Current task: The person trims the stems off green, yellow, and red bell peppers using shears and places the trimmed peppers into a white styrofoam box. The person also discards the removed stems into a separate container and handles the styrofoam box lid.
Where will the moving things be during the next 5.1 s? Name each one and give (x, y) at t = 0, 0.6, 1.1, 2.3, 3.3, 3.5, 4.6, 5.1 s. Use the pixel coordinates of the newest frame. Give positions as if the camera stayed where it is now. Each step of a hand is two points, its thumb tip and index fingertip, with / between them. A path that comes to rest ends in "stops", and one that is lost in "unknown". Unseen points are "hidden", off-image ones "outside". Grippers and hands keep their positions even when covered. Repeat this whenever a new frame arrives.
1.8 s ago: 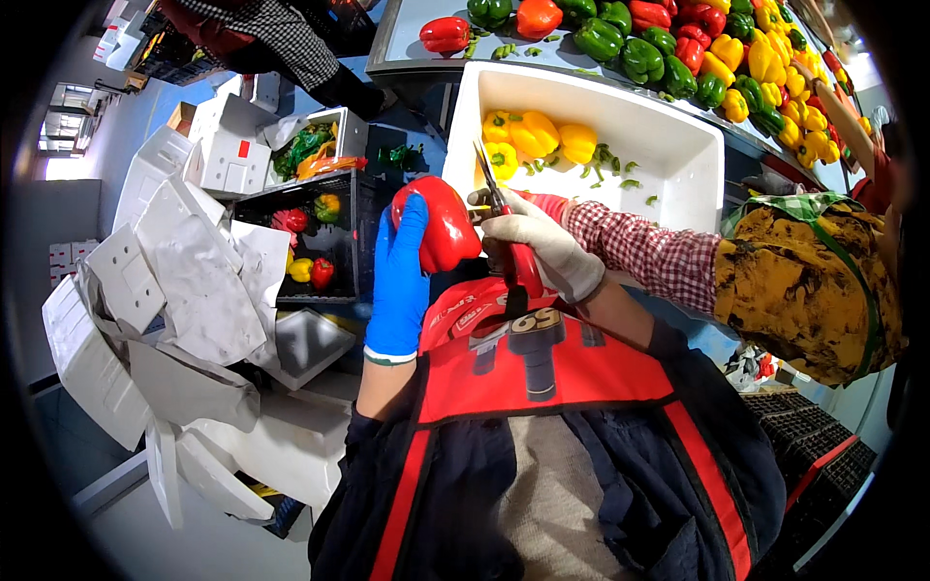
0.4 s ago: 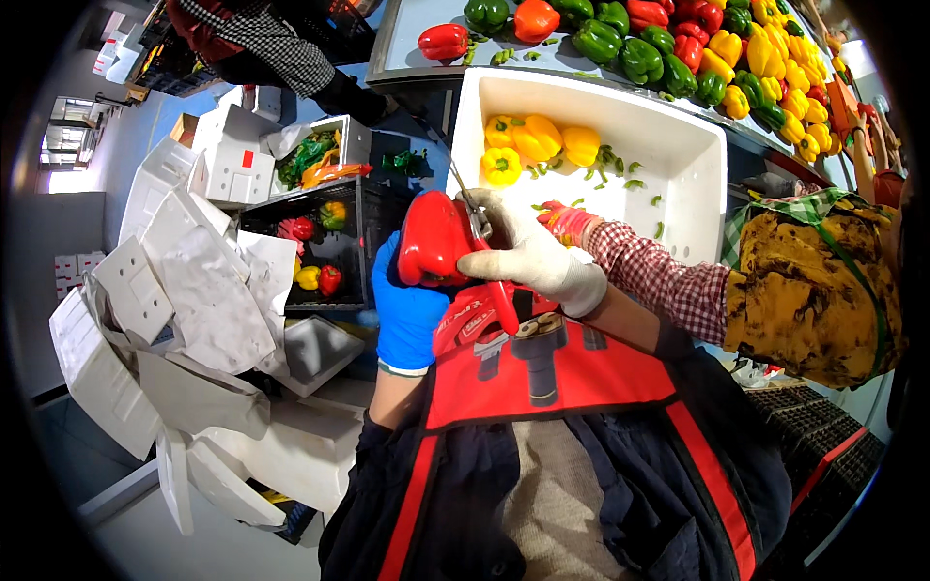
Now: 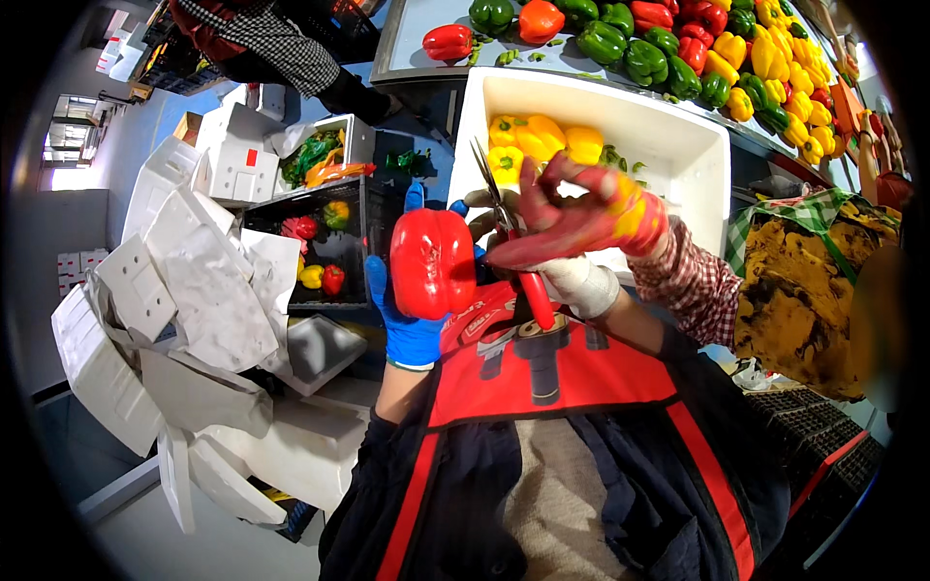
red bell pepper: (433, 263) (425, 252) (418, 272) (418, 288) (430, 384) (441, 461) hidden hidden
red-handled shears: (511, 232) (490, 240) (462, 260) (449, 262) (444, 283) (460, 275) (566, 287) (583, 226)
yellow bell pepper: (506, 164) (506, 164) (506, 164) (506, 164) (506, 164) (506, 164) (508, 163) (542, 226)
left hand: (364, 261)/(420, 199) (387, 262)/(395, 208) (400, 285)/(374, 240) (404, 303)/(381, 259) (417, 404)/(419, 386) (430, 437)/(427, 429) (515, 187)/(522, 161) (542, 222)/(552, 194)
right hand: (510, 237)/(490, 188) (476, 255)/(456, 224) (444, 292)/(434, 227) (438, 287)/(423, 250) (477, 303)/(452, 289) (484, 298)/(460, 277) (535, 308)/(575, 278) (564, 250)/(587, 212)

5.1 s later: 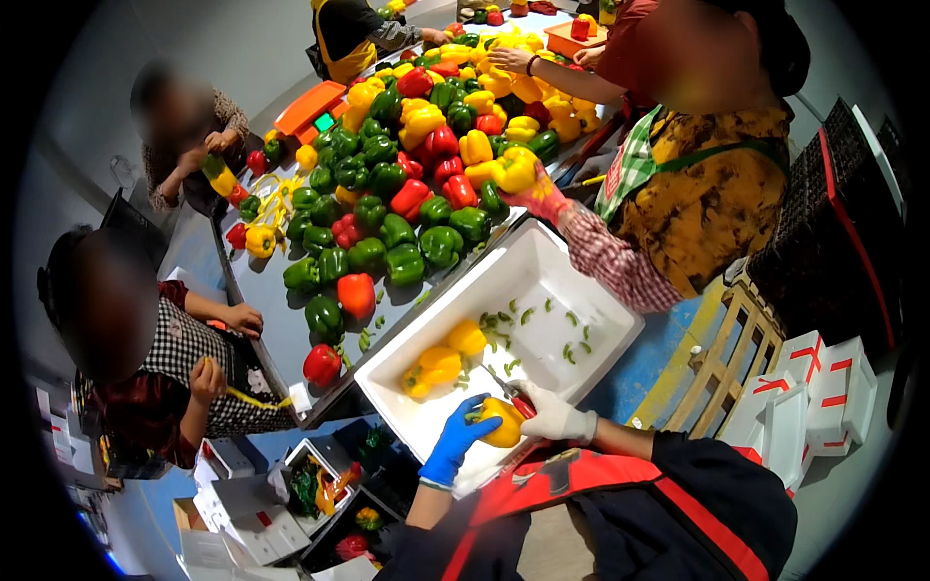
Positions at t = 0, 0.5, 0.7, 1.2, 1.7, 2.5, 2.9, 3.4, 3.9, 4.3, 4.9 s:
red-handled shears: (517, 398) (514, 396) (520, 371) (515, 398) (517, 405) (560, 414) (549, 418) (551, 412) (576, 391) (560, 389) (486, 402)
yellow bell pepper: (497, 423) (488, 418) (469, 393) (459, 395) (467, 407) (435, 330) (397, 179) hidden hidden hidden hidden
yellow bell pepper with dark blemish: (440, 365) (440, 365) (440, 365) (440, 365) (440, 365) (440, 365) (440, 365) (440, 365) (451, 355) (481, 375) (423, 401)
left hand: (494, 420)/(482, 392) (479, 421)/(472, 393) (489, 414)/(455, 369) (482, 417)/(437, 371) (486, 426)/(445, 382) (404, 321)/(431, 309) (386, 183)/(392, 176) (453, 333)/(455, 328) (467, 353)/(467, 338) (487, 372)/(479, 358) (454, 414)/(401, 385)
right hand: (522, 424)/(511, 386) (517, 421)/(498, 389) (534, 401)/(511, 357) (544, 415)/(520, 382) (543, 413)/(518, 391) (573, 427)/(564, 403) (561, 433)/(548, 405) (570, 433)/(551, 397) (588, 418)/(575, 378) (571, 417)/(554, 378) (511, 420)/(487, 386)

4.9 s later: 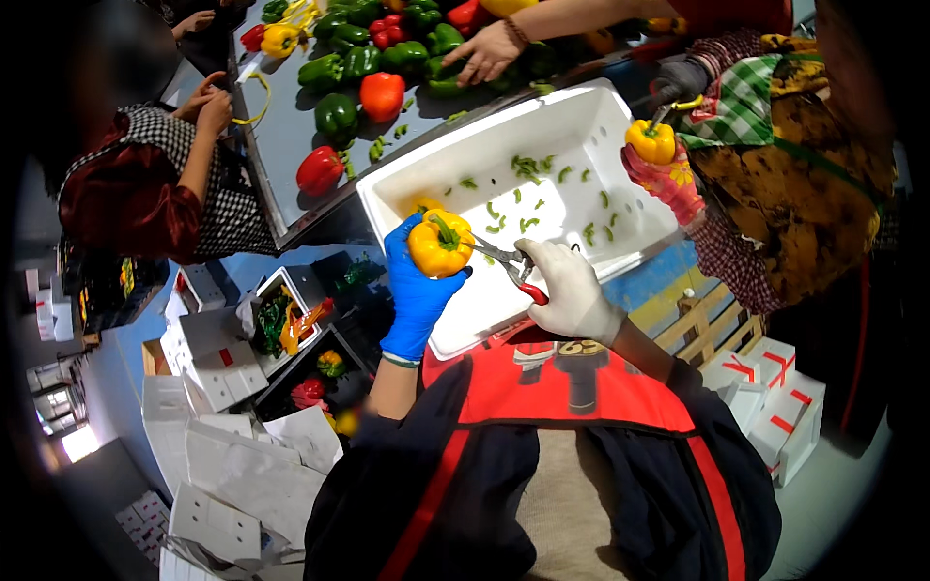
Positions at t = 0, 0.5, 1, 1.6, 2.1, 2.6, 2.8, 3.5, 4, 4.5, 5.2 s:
red-handled shears: (516, 264) (515, 274) (571, 277) (602, 258) (546, 203) (527, 220) (494, 238) (479, 318) (503, 320) (564, 276) (594, 290)
yellow bell pepper with dark blemish: (440, 244) (460, 255) (451, 244) (484, 190) (500, 236) (477, 262) (451, 284) (441, 454) (530, 492) hidden hidden
left hand: (471, 268)/(419, 219) (483, 281)/(439, 230) (416, 227)/(468, 231) (462, 176)/(522, 180) (456, 234)/(517, 238) (443, 259)/(495, 253) (423, 276)/(471, 263) (435, 469)/(432, 441) (465, 488)/(466, 477) (455, 290)/(416, 275) (433, 292)/(419, 267)
right hand: (537, 294)/(524, 246) (536, 304)/(523, 259) (580, 303)/(578, 275) (602, 286)/(604, 241) (531, 252)/(540, 188) (510, 274)/(505, 213) (482, 296)/(475, 228) (489, 337)/(463, 314) (511, 348)/(487, 320) (552, 295)/(544, 277) (583, 314)/(579, 286)

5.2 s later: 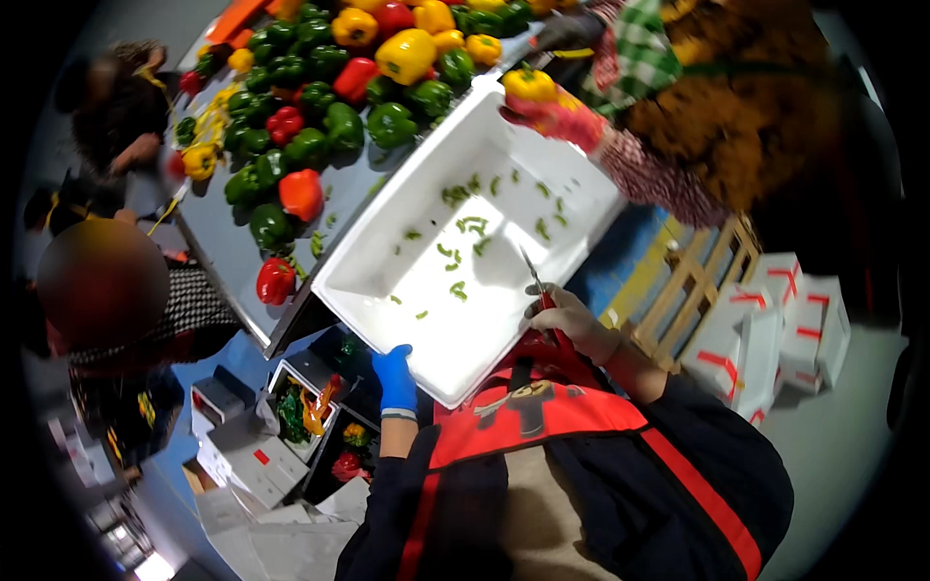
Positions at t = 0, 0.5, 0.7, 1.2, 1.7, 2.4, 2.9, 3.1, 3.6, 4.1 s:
red-handled shears: (543, 295) (577, 391) (585, 388) (516, 381) (462, 406) (361, 419) (328, 425) (307, 430) (306, 426) (305, 437)
white styrofoam box: (465, 240) (456, 281) (440, 311) (324, 492) (271, 548) (198, 531) (195, 539) (196, 544) (198, 547) outside
left hand: (408, 346)/(390, 327) (378, 371)/(361, 341) (366, 403)/(343, 374) (329, 575)/(295, 572) outside (254, 548)/(224, 546) (246, 552)/(223, 549) (238, 550)/(213, 543) (235, 549)/(214, 543) outside
right hand: (539, 322)/(529, 297) (559, 403)/(564, 374) (567, 404)/(572, 369) (515, 410)/(496, 371) (472, 433)/(447, 400) (375, 441)/(348, 410) (345, 449)/(326, 418) (327, 453)/(305, 423) (324, 449)/(305, 418) (323, 450)/(302, 436)

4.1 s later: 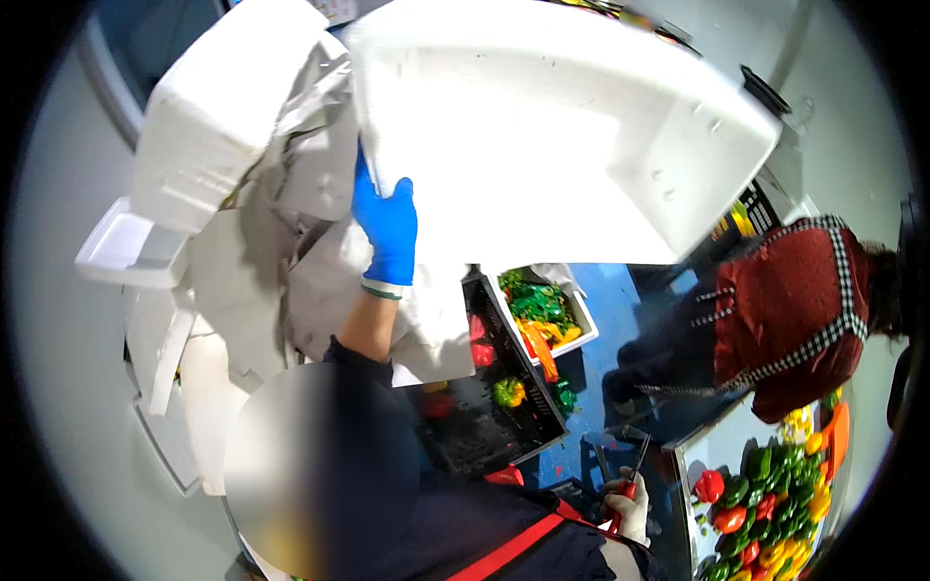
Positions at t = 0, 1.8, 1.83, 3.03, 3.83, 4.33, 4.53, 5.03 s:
red-handled shears: (628, 487) outside outside outside outside outside outside outside
left hand: (404, 177)/(375, 138) (698, 554)/(706, 551) (702, 561)/(705, 556) outside outside outside outside outside
right hand: (610, 500)/(623, 470) outside outside outside outside outside outside outside

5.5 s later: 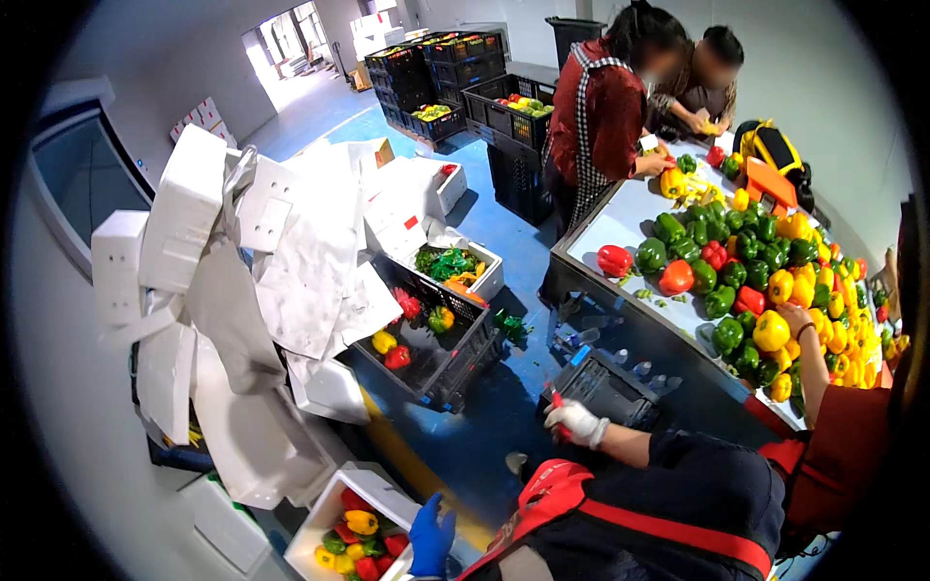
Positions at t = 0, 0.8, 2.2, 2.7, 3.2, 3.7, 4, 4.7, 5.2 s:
red-handled shears: (557, 401) (570, 271) (580, 233) (615, 233) (613, 218) (613, 218) hidden hidden hidden
left hand: (456, 513)/(440, 496) (432, 399)/(433, 387) (468, 286)/(479, 276) (489, 253)/(492, 248) (507, 217)/(509, 214) (516, 183)/(520, 183) (499, 183)/(501, 187) (460, 213)/(462, 217) (463, 129)/(465, 132)
right hand: (547, 420)/(549, 413) (567, 287)/(575, 272) (585, 247)/(595, 242) (611, 236)/(628, 231) (560, 239)/(560, 235) (563, 244)/(563, 243) (550, 196)/(550, 196) (548, 170)/(548, 172) (511, 109)/(510, 108)

